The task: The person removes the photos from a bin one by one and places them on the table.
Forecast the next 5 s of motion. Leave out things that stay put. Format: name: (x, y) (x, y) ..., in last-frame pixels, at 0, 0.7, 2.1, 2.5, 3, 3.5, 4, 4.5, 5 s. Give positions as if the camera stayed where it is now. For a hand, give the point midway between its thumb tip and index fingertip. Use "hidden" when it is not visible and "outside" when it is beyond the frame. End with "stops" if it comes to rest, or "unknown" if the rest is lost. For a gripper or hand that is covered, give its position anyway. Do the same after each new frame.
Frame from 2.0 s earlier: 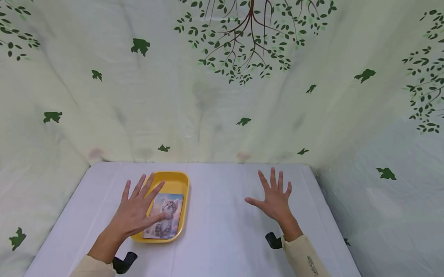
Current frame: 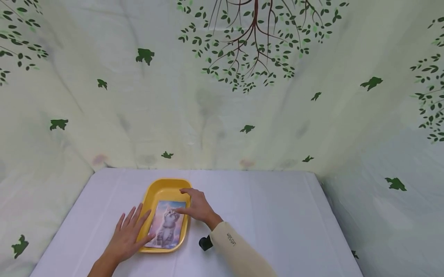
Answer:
photo of a tabby kitten against a pastel sky: (166, 225) (166, 225) (163, 227) (164, 227) (164, 225) (164, 227) (168, 217) (190, 191) (212, 202)
right hand: (171, 200) (158, 203) (155, 204) (158, 208) (157, 207) (157, 207) (167, 194) (193, 170) (208, 181)

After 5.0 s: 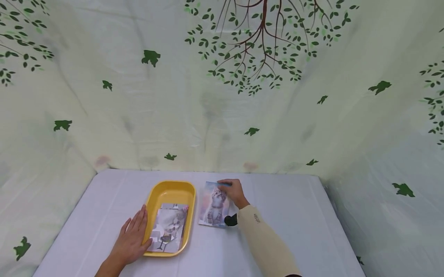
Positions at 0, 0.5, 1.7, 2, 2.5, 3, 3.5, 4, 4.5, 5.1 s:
pale gray photo of an animal on a chair: (168, 229) (168, 229) (168, 229) (168, 229) (162, 228) (162, 230) (162, 233) (162, 232) (169, 220) (201, 191)
right hand: (211, 184) (207, 190) (160, 204) (157, 207) (160, 212) (158, 212) (156, 213) (156, 213) (167, 199) (202, 171)

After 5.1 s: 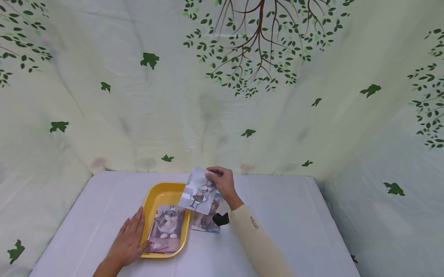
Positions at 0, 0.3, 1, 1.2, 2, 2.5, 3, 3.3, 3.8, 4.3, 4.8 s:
pale gray photo of an animal on a chair: (199, 191) (223, 195) (238, 211) stops
right hand: (200, 172) (220, 176) (232, 194) (231, 195) (228, 190) (188, 196) (162, 202) (156, 206) (156, 208) (156, 213) (154, 212)

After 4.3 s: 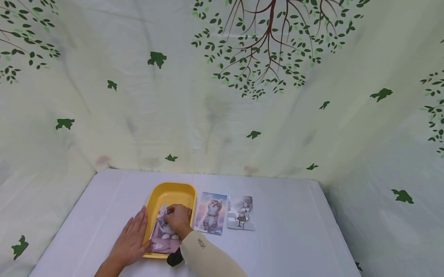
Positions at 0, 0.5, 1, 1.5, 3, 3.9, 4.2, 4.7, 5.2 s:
mauve photo of a gray and white pet at a desk: (166, 231) (166, 233) (166, 234) (165, 233) (237, 192) (271, 213) stops
right hand: (159, 213) (157, 212) (157, 215) (158, 214) (237, 174) (264, 195) (262, 197) (261, 198) (242, 191)

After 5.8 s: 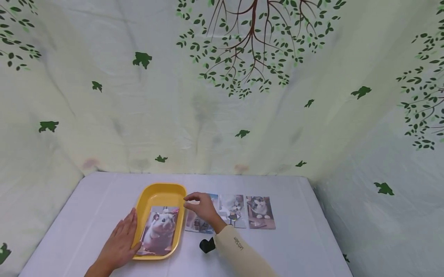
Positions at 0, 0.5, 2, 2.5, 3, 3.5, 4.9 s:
photo of a white hamster: (159, 231) (159, 231) (157, 232) (157, 232) (154, 234) (161, 225) (252, 198)
right hand: (177, 202) (158, 209) (153, 217) (147, 216) (146, 216) (156, 205) (247, 179)

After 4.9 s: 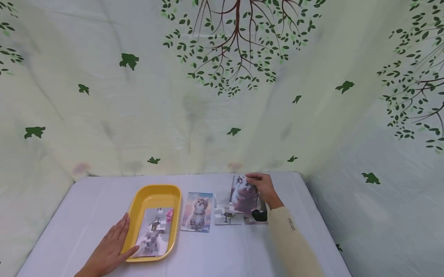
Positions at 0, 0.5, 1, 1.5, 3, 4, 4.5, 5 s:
photo of a white hamster: (245, 195) (270, 203) (284, 210) stops
right hand: (240, 177) (266, 186) (276, 194) (274, 193) (177, 199) (145, 211) (144, 214) (142, 214)

